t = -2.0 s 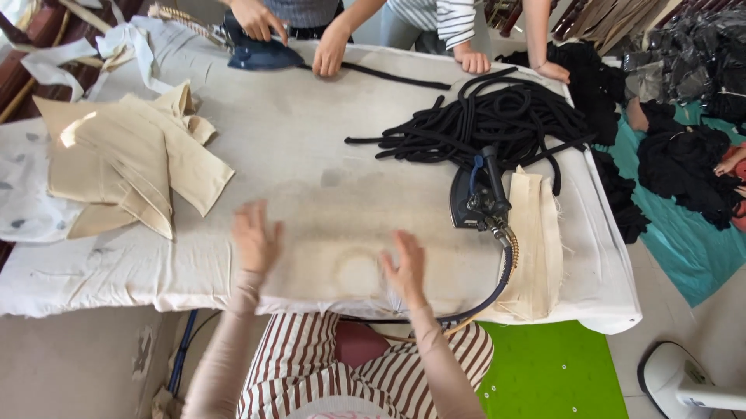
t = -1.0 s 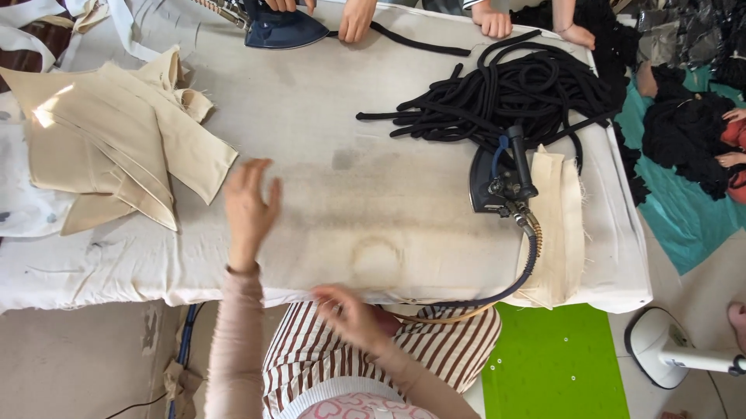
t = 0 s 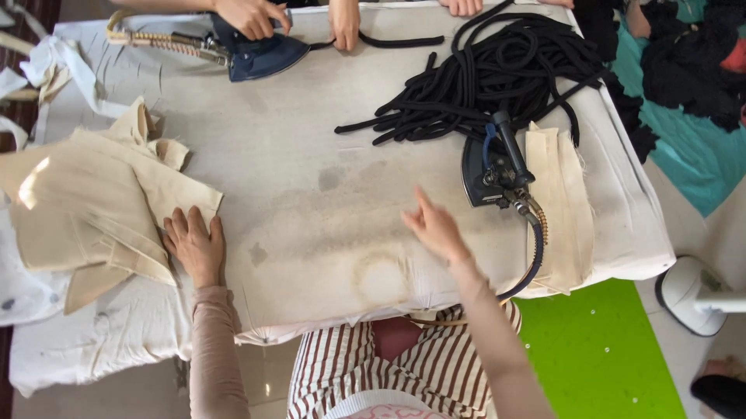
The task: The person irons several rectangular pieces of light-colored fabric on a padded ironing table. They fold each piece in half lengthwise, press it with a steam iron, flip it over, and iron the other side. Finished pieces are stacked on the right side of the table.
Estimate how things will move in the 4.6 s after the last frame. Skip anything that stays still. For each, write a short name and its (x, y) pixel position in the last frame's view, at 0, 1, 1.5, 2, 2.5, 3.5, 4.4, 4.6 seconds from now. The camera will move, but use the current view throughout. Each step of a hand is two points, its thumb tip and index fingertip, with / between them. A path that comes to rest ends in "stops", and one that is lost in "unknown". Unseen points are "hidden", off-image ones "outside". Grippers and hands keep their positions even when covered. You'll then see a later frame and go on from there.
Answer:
cream fabric strip: (161, 184) (161, 184) (161, 184) (161, 184) (161, 184) (163, 187) (375, 337) (349, 382)
left hand: (217, 218)/(195, 209) (217, 219)/(201, 223) (214, 216)/(202, 221) (209, 215)/(204, 222) (209, 216)/(207, 218) (212, 219)/(207, 214) (337, 332)/(348, 331) (326, 366)/(338, 348)
right hand: (399, 216)/(410, 192) (426, 243)/(430, 247) (422, 243)/(429, 251) (420, 242)/(423, 221) (419, 243)/(423, 222) (417, 242)/(419, 223) (369, 296)/(356, 277) (362, 302)/(320, 304)

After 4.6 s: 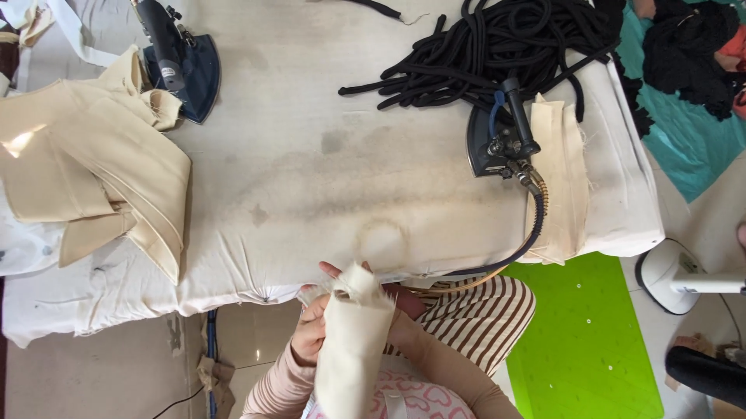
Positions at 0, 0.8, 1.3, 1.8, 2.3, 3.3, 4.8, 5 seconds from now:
cream fabric strip: (352, 338) (310, 214) (384, 180) (363, 160) (355, 168) (352, 171) stops
dark steam iron with black handle: (499, 135) (499, 135) (499, 135) (499, 135) (505, 139) (498, 135) (461, 164) (454, 161)
left hand: (330, 322)/(341, 306) (218, 251)/(218, 229) (305, 222)/(294, 205) (269, 204)/(279, 207) (322, 227)/(307, 207) (313, 217)/(313, 218) (381, 206)/(378, 178) (314, 244)/(312, 223)
right hand: (366, 263)/(324, 264) (382, 190)/(394, 163) (443, 134)/(445, 126) (464, 117)/(453, 117) (514, 117)/(534, 120) (505, 116)/(526, 117) (466, 152)/(483, 166) (460, 144)/(482, 163)

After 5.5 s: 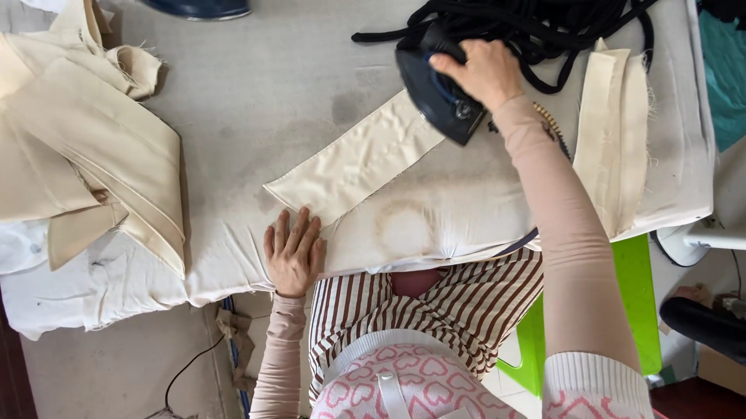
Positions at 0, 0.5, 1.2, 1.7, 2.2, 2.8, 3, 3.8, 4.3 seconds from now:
cream fabric strip: (364, 157) (364, 157) (364, 157) (364, 157) (364, 157) (364, 157) (367, 153) (369, 190) (370, 193)
dark steam iron with black handle: (441, 91) (409, 124) (287, 182) (331, 183) (462, 98) (536, 116) stops
left hand: (320, 238)/(318, 218) (318, 236)/(316, 222) (210, 269)/(216, 253) (200, 257)/(198, 242) (204, 257)/(201, 244) (342, 226)/(331, 208) (336, 210)/(334, 212) (337, 225)/(330, 214) (352, 222)/(348, 221)
right hand: (429, 57)/(462, 70) (395, 118)/(431, 107) (274, 202)/(310, 168) (329, 203)/(358, 175) (455, 57)/(484, 73) (468, 140)/(459, 110) (433, 135)/(423, 127) (437, 164)/(442, 173) (435, 179)/(437, 185)

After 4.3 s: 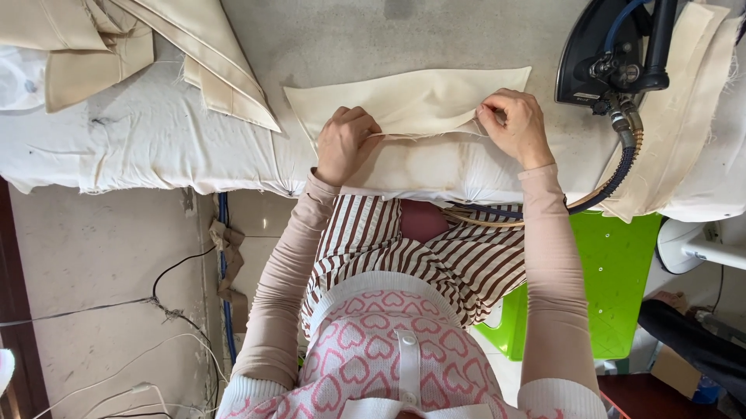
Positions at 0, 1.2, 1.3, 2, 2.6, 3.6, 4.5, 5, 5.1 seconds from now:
cream fabric strip: (410, 102) (459, 131) (466, 141) (447, 126) (428, 132) (412, 88) (414, 81) stops
left hand: (380, 138)/(376, 135) (369, 143)/(367, 140) (367, 155)/(360, 148) (405, 181)/(401, 117) (354, 114)/(359, 112) (321, 80)/(318, 80) (361, 83)/(355, 86) (380, 91)/(388, 71) (392, 95)/(393, 77)
right hand: (481, 106)/(480, 114) (551, 103)/(550, 106) (566, 101)/(564, 104) (446, 187)/(428, 180) (517, 84)/(514, 75) (484, 67)/(487, 56) (492, 64)/(491, 74) (490, 71)/(488, 75) (490, 71)/(488, 72)

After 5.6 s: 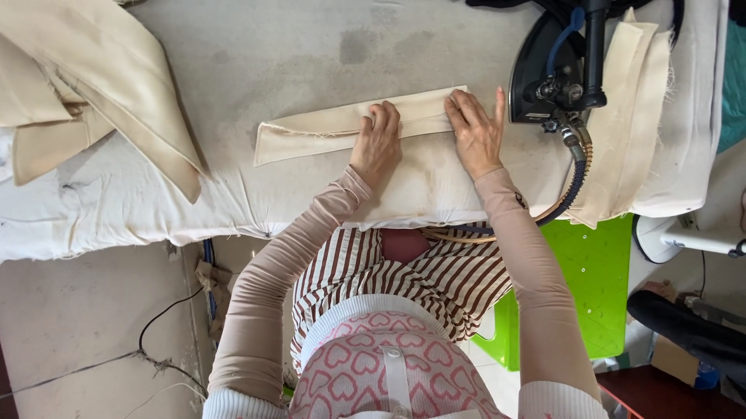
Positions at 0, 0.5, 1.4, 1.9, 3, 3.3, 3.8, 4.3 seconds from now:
cream fabric strip: (367, 121) (365, 123) (351, 123) (351, 124) (369, 124) (362, 125) (355, 125) (351, 125)
dark steam iron with black handle: (556, 72) (556, 72) (556, 72) (547, 81) (483, 110) (457, 103) stops
left hand: (391, 133)/(388, 110) (405, 128)/(405, 102) (415, 127)/(427, 101) (413, 115)/(433, 97) (423, 121)/(429, 92) (403, 124)/(404, 121) (270, 127)/(273, 132) (268, 133)/(272, 134)
right hand: (449, 110)/(446, 103) (458, 120)/(448, 104) (523, 71)/(546, 46) (571, 36)/(567, 64) (485, 79)/(518, 100) (452, 74)/(488, 91) stops

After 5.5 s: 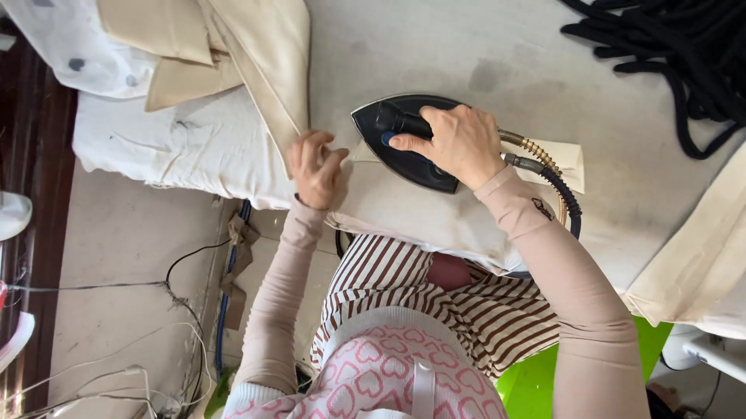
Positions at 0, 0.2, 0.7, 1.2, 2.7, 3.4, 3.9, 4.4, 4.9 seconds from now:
cream fabric strip: (466, 157) (466, 157) (466, 157) (466, 157) (466, 157) outside (738, 253) (729, 243) (729, 243)
dark steam iron with black handle: (414, 140) (405, 134) (404, 136) (419, 138) (647, 168) (647, 168) (647, 168) (647, 168) (641, 158)
left hand: (330, 148)/(345, 155) (276, 157)/(287, 147) (219, 167)/(207, 145) (277, 146)/(271, 119) (278, 149)/(269, 129) (247, 135)/(242, 122) (268, 148)/(255, 123) (262, 149)/(255, 131) (275, 122)/(260, 123)
right hand: (392, 139)/(440, 137) (385, 135)/(434, 134) (387, 135)/(432, 132) (402, 137)/(445, 137) (458, 142)/(470, 112) outside outside outside (676, 124)/(706, 129)

